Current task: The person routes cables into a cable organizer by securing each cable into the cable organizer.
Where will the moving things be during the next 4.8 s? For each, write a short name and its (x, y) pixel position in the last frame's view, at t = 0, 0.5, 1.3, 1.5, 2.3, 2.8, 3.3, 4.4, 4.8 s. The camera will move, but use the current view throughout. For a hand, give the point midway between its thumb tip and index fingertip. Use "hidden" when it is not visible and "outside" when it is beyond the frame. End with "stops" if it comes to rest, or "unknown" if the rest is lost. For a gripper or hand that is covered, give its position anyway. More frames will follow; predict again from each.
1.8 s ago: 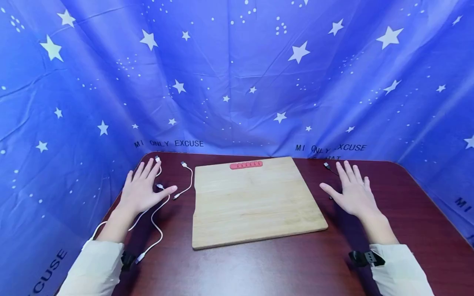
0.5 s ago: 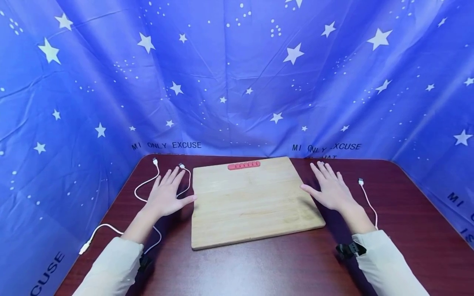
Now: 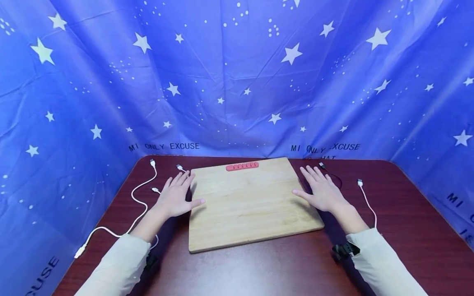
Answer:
left hand: (201, 187) (211, 189) (216, 197) (217, 198) (214, 201) (212, 201) (214, 202) (218, 196) (219, 193)
right hand: (302, 179) (289, 188) (284, 193) (285, 193) (286, 196) (286, 197) (287, 197) (290, 197) (290, 200)

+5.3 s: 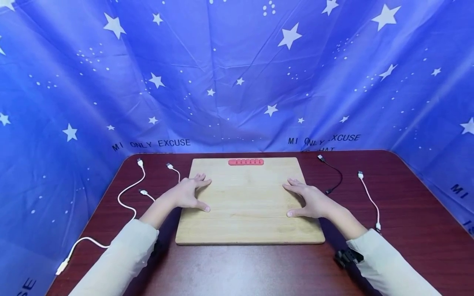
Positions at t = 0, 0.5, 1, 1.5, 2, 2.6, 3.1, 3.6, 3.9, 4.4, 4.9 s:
short white USB cable: (179, 178) (179, 178) (179, 178) (179, 178) (179, 178) (179, 178) (179, 178) (181, 189) (178, 191) (178, 195) (179, 195)
left hand: (213, 195) (214, 196) (214, 195) (214, 192) (190, 174) (170, 171) (170, 171) (171, 170) (169, 170) (175, 171) (178, 167)
right hand: (290, 200) (291, 199) (291, 199) (291, 198) (285, 194) (270, 194) (254, 194) (241, 195) (233, 192) (215, 193) (202, 192)

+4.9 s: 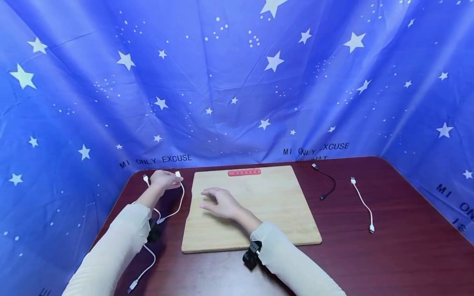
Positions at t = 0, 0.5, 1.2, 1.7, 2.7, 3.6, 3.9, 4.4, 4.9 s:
short white USB cable: (181, 200) (191, 199) (206, 189) (217, 187) (230, 183) (236, 182) stops
left hand: (181, 179) (192, 179) (209, 167) (211, 160) (229, 159) (236, 159) (236, 158) (236, 162) (238, 164)
right hand: (203, 199) (197, 200) (206, 195) (218, 194) (233, 201) (240, 199) (241, 198) stops

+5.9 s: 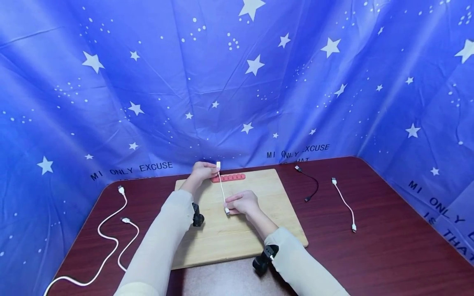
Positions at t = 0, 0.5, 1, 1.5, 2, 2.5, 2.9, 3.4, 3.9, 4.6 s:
left hand: (223, 169) (221, 169) (221, 170) (222, 173) (222, 174) (220, 174) (221, 174) (219, 173) (207, 174) (179, 188)

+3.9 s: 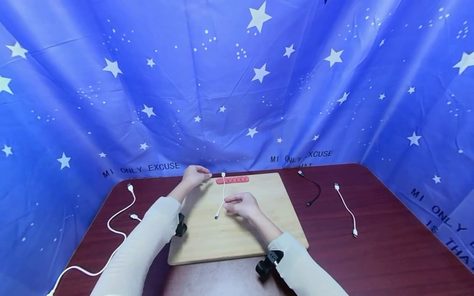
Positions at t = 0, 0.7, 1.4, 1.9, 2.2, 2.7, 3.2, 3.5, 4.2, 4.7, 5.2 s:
medium-length white USB cable: (139, 219) (139, 219) (139, 219) (139, 219) (129, 257) (130, 255) (135, 252) (142, 247) (156, 241) (168, 238) (178, 231)
left hand: (213, 175) (186, 187) (152, 205) (135, 215) (137, 220) (142, 216) (154, 211) (161, 204) (174, 199) (183, 197) (191, 194)
right hand: (227, 205) (224, 204) (221, 205) (220, 206) (218, 207) (211, 211) (205, 212) (199, 214) (192, 215) stops

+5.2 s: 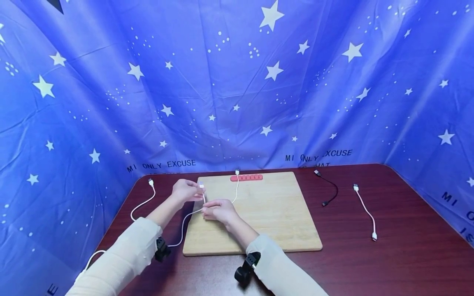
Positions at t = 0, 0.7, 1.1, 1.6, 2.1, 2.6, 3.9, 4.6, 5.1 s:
medium-length white USB cable: (184, 220) (189, 216) (190, 215) (202, 217) (214, 216) (225, 212) (229, 205) (229, 205) (232, 204)
left hand: (205, 190) (209, 187) (214, 185) (221, 179) (222, 173) (220, 167) (226, 160) (228, 155) (229, 153)
right hand: (205, 210) (211, 206) (209, 205) (211, 206) (214, 219) (223, 221) (227, 233) (230, 234) (236, 231)

